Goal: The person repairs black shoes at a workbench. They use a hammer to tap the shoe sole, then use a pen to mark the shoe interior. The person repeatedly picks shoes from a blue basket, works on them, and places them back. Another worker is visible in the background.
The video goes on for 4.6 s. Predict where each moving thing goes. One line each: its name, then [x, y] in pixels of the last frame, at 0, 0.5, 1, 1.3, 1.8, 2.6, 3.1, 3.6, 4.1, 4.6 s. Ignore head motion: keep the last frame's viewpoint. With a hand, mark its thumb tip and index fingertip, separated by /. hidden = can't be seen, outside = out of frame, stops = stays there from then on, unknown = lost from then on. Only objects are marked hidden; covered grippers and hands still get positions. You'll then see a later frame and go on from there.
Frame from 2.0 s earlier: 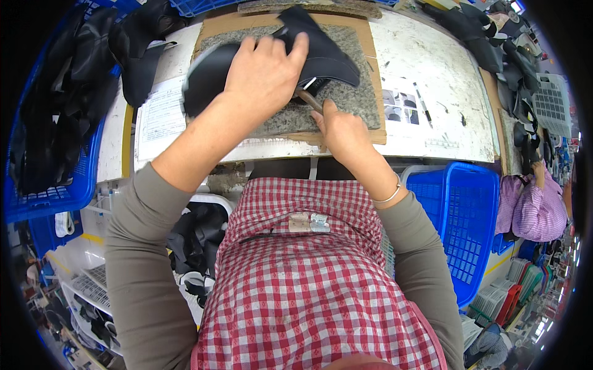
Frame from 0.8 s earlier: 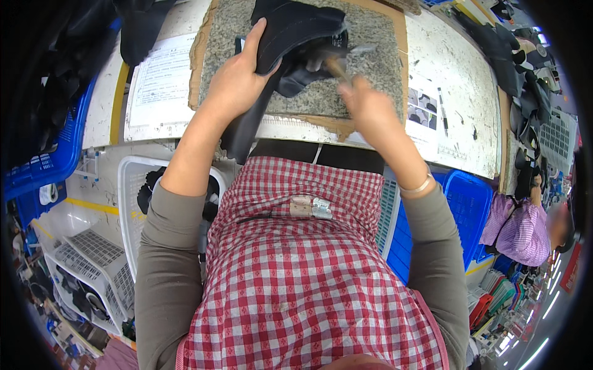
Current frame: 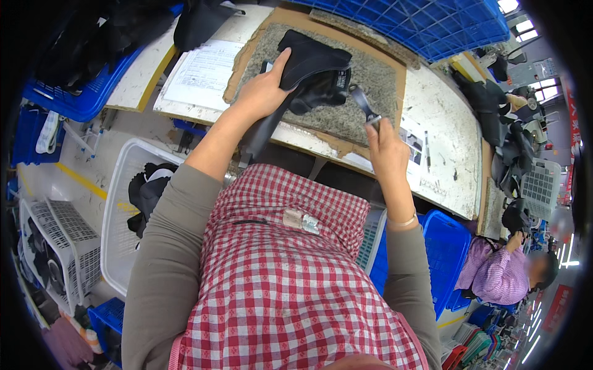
wooden-handled metal hammer: [372, 117] [391, 138] stops
black leather shoe upper: [298, 76] [256, 159] [307, 219] [324, 228] [318, 223] [325, 215] [321, 216] [325, 214] [342, 198] [351, 197]
left hand: [295, 85]/[288, 50] [236, 134]/[242, 101] [297, 209]/[307, 193] [323, 223]/[327, 216] [332, 219]/[335, 214] [342, 200]/[339, 205] [336, 204]/[335, 209] [338, 206]/[340, 207] [339, 223]/[348, 218] [331, 243]/[331, 241]
right hand: [364, 129]/[375, 127] [283, 185]/[288, 180] [306, 206]/[317, 193] [328, 233]/[337, 219] [343, 226]/[352, 215] [350, 222]/[356, 209] [346, 224]/[354, 214] [351, 222]/[360, 214] [368, 233]/[377, 227] [361, 252]/[370, 250]

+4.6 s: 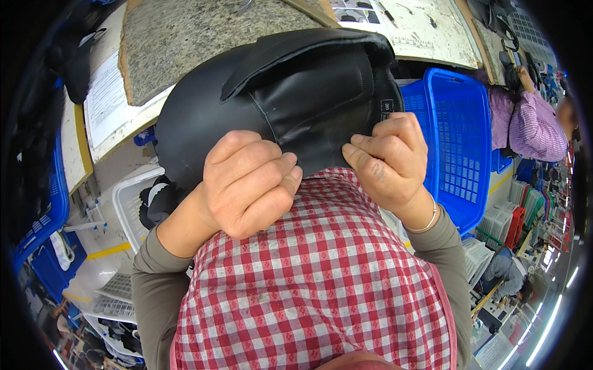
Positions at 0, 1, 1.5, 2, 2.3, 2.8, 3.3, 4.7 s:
wooden-handled metal hammer: [304, 6] [304, 6] [304, 6] [293, 5] [294, 5] [302, 8] [340, 37] outside
black leather shoe upper: [283, 102] [223, 142] [154, 237] hidden hidden hidden hidden hidden
black leather shoe upper: [72, 67] [72, 67] [72, 67] [72, 67] [72, 59] hidden outside [171, 10]
left hand: [291, 173]/[283, 174] [228, 128]/[200, 80] [136, 237]/[127, 231] [72, 84]/[63, 95] [66, 79]/[67, 87] unknown
right hand: [345, 160]/[351, 155] [299, 150]/[282, 142] [268, 33]/[252, 7] [287, 31]/[279, 12] [283, 34]/[276, 13] [304, 25]/[301, 6] [337, 49]/[340, 52] [274, 19]/[293, 17]

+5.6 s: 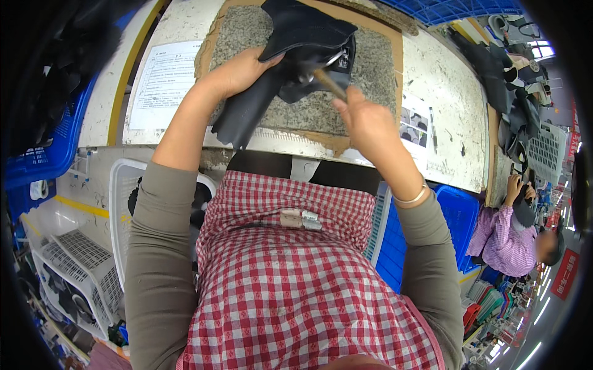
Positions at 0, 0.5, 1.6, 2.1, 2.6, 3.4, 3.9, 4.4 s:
wooden-handled metal hammer: [331, 85] [371, 100] [369, 113] [345, 62] [324, 75] [359, 98] [353, 86] [352, 89]
black leather shoe upper: [287, 60] [283, 49] [345, 60] [335, 62] [334, 58] [126, 220] hidden hidden
left hand: [284, 52]/[273, 52] [277, 12]/outside [318, 51]/[338, 36] [357, 32]/[346, 25] [345, 30]/[343, 20] [118, 260]/[107, 235] [168, 22]/outside [129, 3]/outside
right hand: [332, 103]/[348, 98] [369, 136]/[382, 133] [369, 131]/[381, 134] [337, 86]/[354, 87] [323, 90]/[343, 89] [365, 117]/[375, 109] [352, 93]/[364, 86] [354, 98]/[365, 90]

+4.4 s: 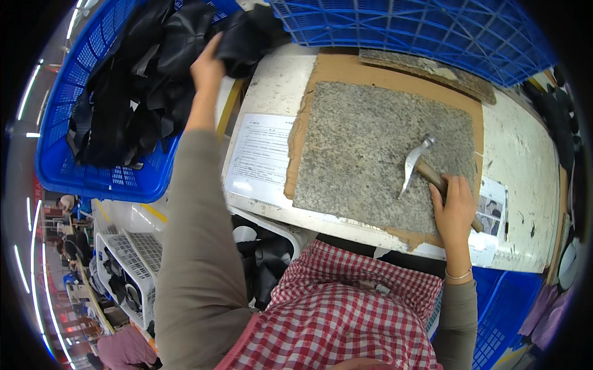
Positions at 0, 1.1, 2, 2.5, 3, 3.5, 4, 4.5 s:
wooden-handled metal hammer: [435, 179] [433, 223] [442, 190] [441, 196] [471, 267] [430, 219] [431, 208] [469, 191]
black leather shoe upper: [248, 39] [425, 176] [422, 168] [424, 168] [355, 178] [372, 189] [386, 177] [381, 177]
left hand: [214, 60]/[220, 36] [390, 166]/[434, 159] [398, 141]/[422, 130] [382, 146]/[373, 113] [463, 52]/[465, 49] [364, 160]/[381, 125] [367, 183]/[392, 147] [373, 174]/[377, 130]
right hand: [435, 187]/[446, 180] [431, 228]/[440, 226] [431, 205]/[447, 200] [437, 205]/[449, 200] [451, 268]/[471, 258] [425, 225]/[437, 222] [427, 216]/[440, 214] [454, 212]/[462, 206]

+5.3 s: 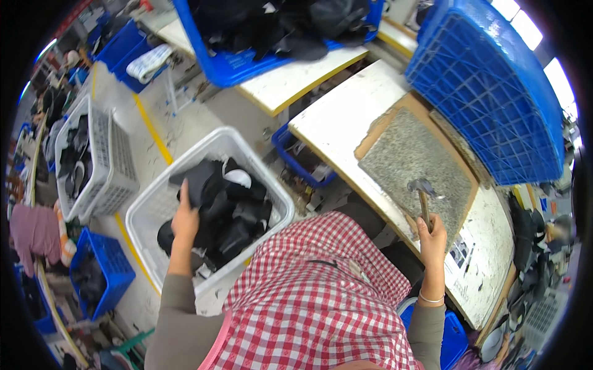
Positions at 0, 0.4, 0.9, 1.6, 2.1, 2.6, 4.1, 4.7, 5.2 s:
wooden-handled metal hammer: [425, 207] [446, 236] [453, 313] [480, 268] [484, 251] [480, 259] stops
blue plastic basket of shoe uppers: [273, 23] [273, 23] [296, 8] [272, 26] [255, 30] stops
slim marking pen: [470, 258] [470, 258] [470, 258] [470, 258] [466, 251] [461, 244] [409, 116] [380, 109] [450, 138]
black shoe upper with white and olive lining: hidden hidden hidden hidden hidden [308, 7] [352, 55] [341, 68] [391, 117]
left hand: [194, 211]/[185, 184] [201, 138]/[184, 125] [202, 51]/[195, 53] [182, 128]/[177, 115] [224, 112]/[216, 103] [284, 44]/[269, 10] [338, 102]/[331, 90] [306, 78]/[326, 62] [316, 31]/[320, 28]
right hand: [417, 219]/[423, 215] [438, 247]/[439, 241] [443, 312]/[447, 310] [471, 273]/[478, 272] [470, 245]/[478, 242] [460, 243]/[462, 244] [388, 111]/[392, 109] [378, 87]/[378, 97] [433, 127]/[430, 143]

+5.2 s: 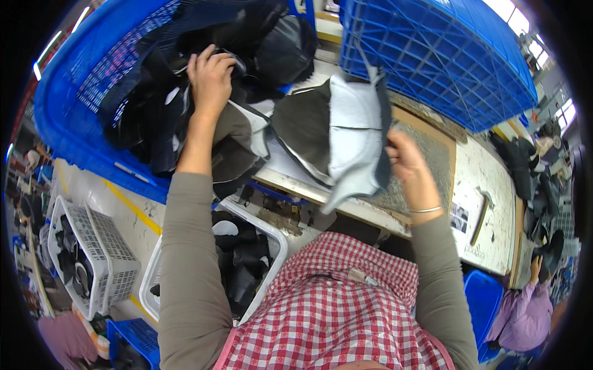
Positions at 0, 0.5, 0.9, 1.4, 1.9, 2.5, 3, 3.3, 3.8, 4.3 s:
slim marking pen: [402, 124] [479, 132] [463, 288] [460, 260] [459, 230] [469, 253] [441, 220] [434, 200] stops
black shoe upper with white and olive lining: [335, 134] [448, 157] [473, 185] [419, 136] [405, 134] [385, 157] [397, 148] [403, 151] [406, 154] [407, 155]
left hand: [229, 67]/[233, 63] [416, 214]/[431, 213] [480, 346]/[493, 343] [405, 176]/[416, 160] [387, 161]/[403, 153] [363, 184]/[385, 174] [381, 170]/[399, 161] [401, 165]/[397, 159] [408, 177]/[407, 165] [403, 178]/[406, 167]
right hand: [387, 118]/[389, 135] [475, 128]/[466, 127] [476, 285]/[472, 283] [464, 259]/[469, 254] [462, 237]/[469, 227] [480, 244]/[475, 242] [453, 206]/[444, 204] [432, 184]/[423, 187] [419, 186]/[423, 195] [416, 186]/[421, 195]

